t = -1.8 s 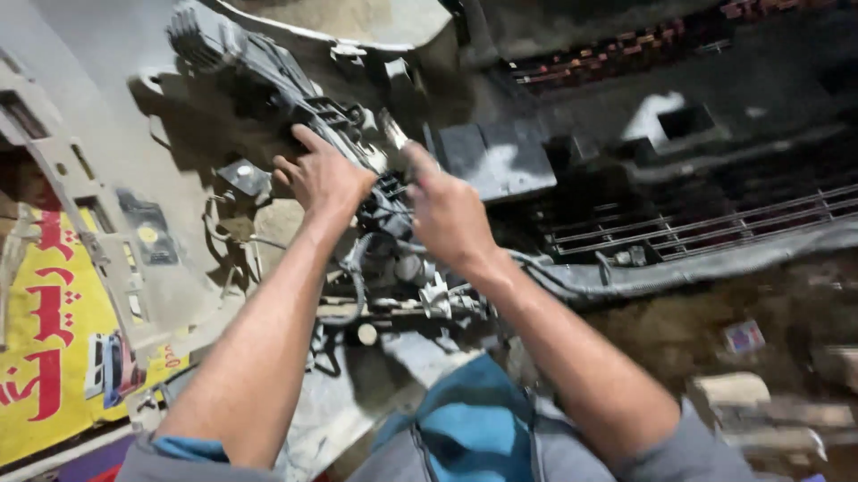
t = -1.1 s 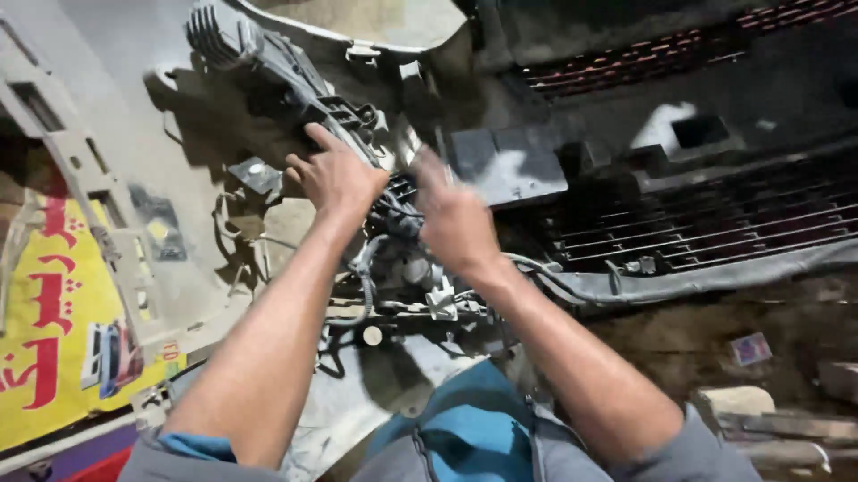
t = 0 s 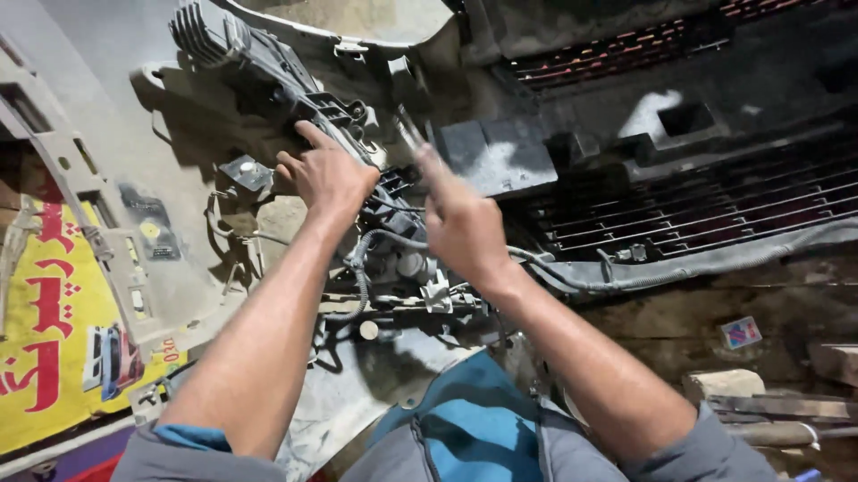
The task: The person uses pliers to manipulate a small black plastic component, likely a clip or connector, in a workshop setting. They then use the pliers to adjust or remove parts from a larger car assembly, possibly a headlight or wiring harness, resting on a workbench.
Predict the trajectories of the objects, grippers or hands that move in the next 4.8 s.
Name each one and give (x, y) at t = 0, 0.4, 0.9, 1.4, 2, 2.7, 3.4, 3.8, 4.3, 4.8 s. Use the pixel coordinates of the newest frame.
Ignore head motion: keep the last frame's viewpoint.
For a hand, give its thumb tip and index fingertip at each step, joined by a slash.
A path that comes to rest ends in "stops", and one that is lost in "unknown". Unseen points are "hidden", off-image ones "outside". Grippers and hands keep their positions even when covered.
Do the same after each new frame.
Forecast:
red-handled needle-nose pliers: (421, 153) (411, 183) (485, 151) (426, 150) (400, 151) (405, 150) (412, 154) (407, 153) (408, 151) (413, 156)
right hand: (430, 202)/(415, 149) (429, 220)/(402, 169) (481, 188)/(486, 146) (413, 177)/(417, 168) (383, 177)/(394, 170) (386, 181)/(400, 170) (386, 176)/(396, 166) (386, 179)/(397, 168) (383, 182)/(396, 168) (381, 179)/(404, 160)

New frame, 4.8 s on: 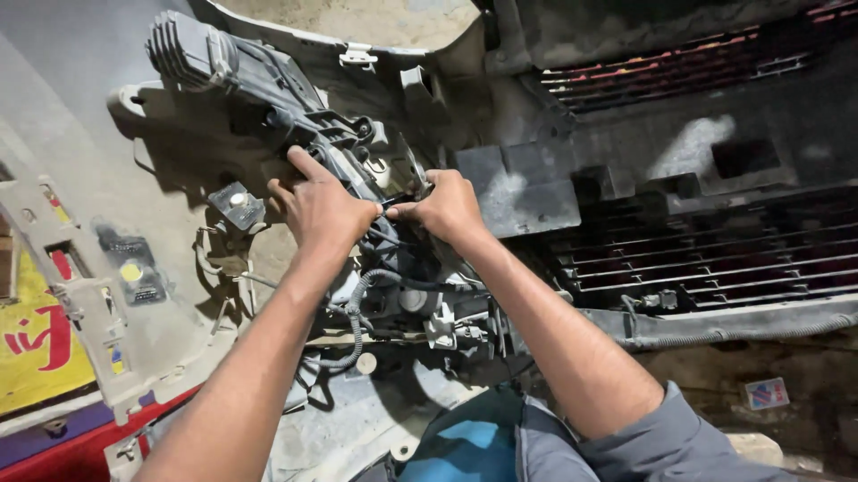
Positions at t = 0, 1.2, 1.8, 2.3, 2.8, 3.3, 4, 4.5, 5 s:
red-handled needle-nose pliers: (424, 186) (444, 240) (428, 213) (449, 211) (428, 204) (428, 193) (456, 228) (430, 265) (432, 266)
right hand: (386, 214)/(414, 187) (455, 276)/(448, 224) (446, 259)/(424, 199) (450, 245)/(455, 183) (425, 245)/(423, 198) (432, 236)/(425, 189) (469, 250)/(452, 214) (446, 292)/(422, 246) (453, 294)/(427, 249)

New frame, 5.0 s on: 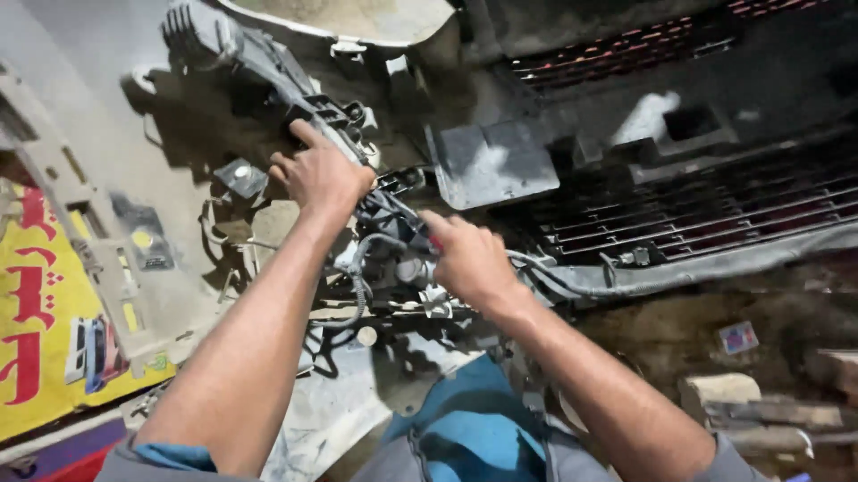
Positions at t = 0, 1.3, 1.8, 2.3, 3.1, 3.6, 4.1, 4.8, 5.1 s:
red-handled needle-nose pliers: (424, 230) (446, 183) (433, 187) (423, 186) (430, 188) (466, 158) (463, 182) (468, 212) (446, 216)
left hand: (360, 171)/(294, 129) (358, 172)/(288, 132) (352, 175)/(287, 132) (358, 175)/(292, 134) (385, 190)/(292, 135) stops
right hand: (445, 254)/(418, 215) (459, 201)/(441, 170) (456, 197)/(438, 188) (452, 195)/(446, 192) (451, 202)/(448, 195) (461, 180)/(460, 152) (462, 202)/(460, 184) (468, 232)/(466, 243) (453, 238)/(459, 233)

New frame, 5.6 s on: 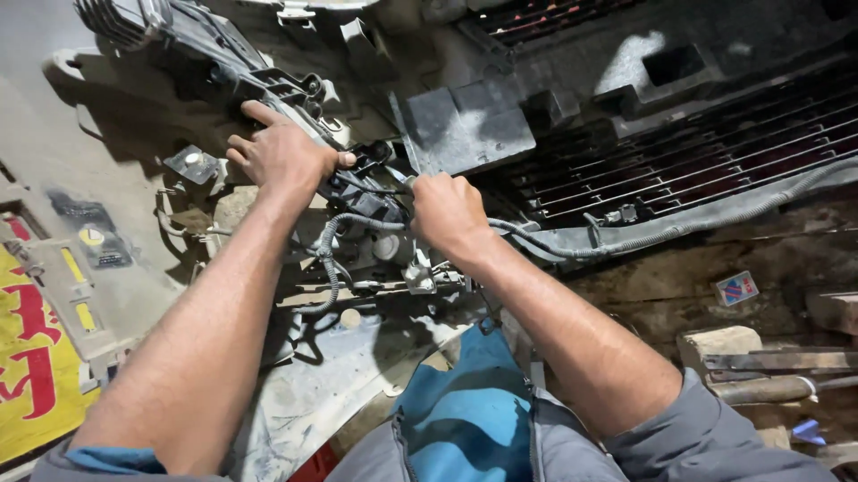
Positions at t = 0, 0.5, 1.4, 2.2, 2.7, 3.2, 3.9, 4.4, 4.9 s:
red-handled needle-nose pliers: (408, 183) (418, 182) (405, 157) (386, 188) (392, 170) (382, 169) (405, 145) (378, 191) (382, 171)
left hand: (347, 167)/(245, 111) (343, 165)/(247, 112) (341, 162)/(248, 116) (331, 156)/(247, 113) (342, 158)/(250, 113) (335, 157)/(248, 115) (322, 144)/(245, 107) (326, 147)/(247, 111) (328, 153)/(244, 110)
right hand: (425, 213)/(430, 206) (425, 205)/(433, 196) (395, 192)/(399, 132) (386, 212)/(369, 164) (381, 208)/(380, 155) (361, 206)/(365, 159) (373, 177)/(404, 137) (364, 215)/(377, 175) (366, 205)/(372, 175)

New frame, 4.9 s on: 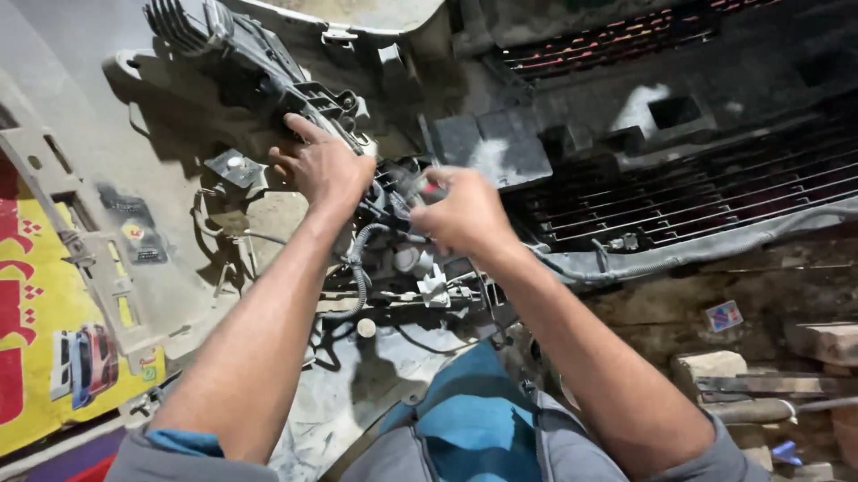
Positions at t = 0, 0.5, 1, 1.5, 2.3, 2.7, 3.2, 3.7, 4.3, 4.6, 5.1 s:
red-handled needle-nose pliers: (424, 186) (439, 157) (429, 163) (450, 186) (486, 175) (476, 186) (520, 202) (626, 253) (565, 226) stops
grey-black finned car lamp assembly: (288, 91) (287, 88) (284, 88) (291, 88) (299, 92) (297, 91) (304, 96) (312, 102) (297, 92) stops
left hand: (359, 165)/(284, 119) (365, 164)/(281, 114) (365, 162)/(278, 118) (371, 161)/(287, 118) (370, 163)/(283, 114) (368, 164)/(294, 117) (356, 172)/(284, 117) (356, 168)/(279, 116) (351, 173)/(278, 118) (361, 174)/(286, 120) (334, 140)/(286, 106)
right hand: (408, 217)/(412, 190) (423, 197)/(434, 137) (420, 206)/(431, 152) (442, 220)/(449, 167) (479, 210)/(493, 160) (467, 217)/(479, 168) (509, 235)/(531, 185) (623, 289)/(639, 228) (559, 256)/(566, 208) stops

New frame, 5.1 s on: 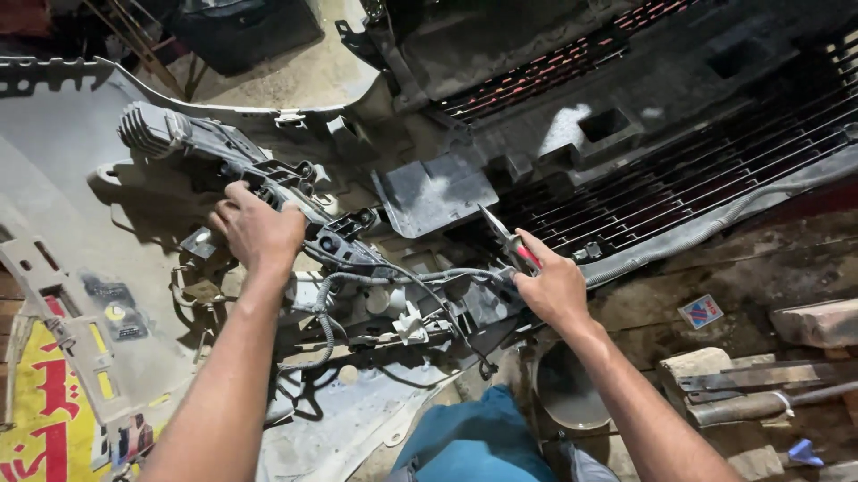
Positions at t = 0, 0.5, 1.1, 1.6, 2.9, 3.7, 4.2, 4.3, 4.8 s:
red-handled needle-nose pliers: (519, 250) (516, 251) (505, 245) (382, 220) (359, 239) (378, 239) (368, 235) (361, 251) (374, 220)
left hand: (291, 206)/(245, 185) (321, 274)/(332, 227) (331, 270)/(334, 230) (328, 268)/(331, 232) (331, 276)/(327, 239) (335, 271)/(326, 224) (332, 275)/(326, 228) stops
right hand: (511, 275)/(517, 233) (512, 278)/(517, 234) (501, 272)/(508, 228) (374, 254)/(385, 194) (369, 270)/(361, 217) (376, 271)/(375, 215) (374, 263)/(365, 208) (377, 279)/(357, 232) (377, 252)/(375, 193)

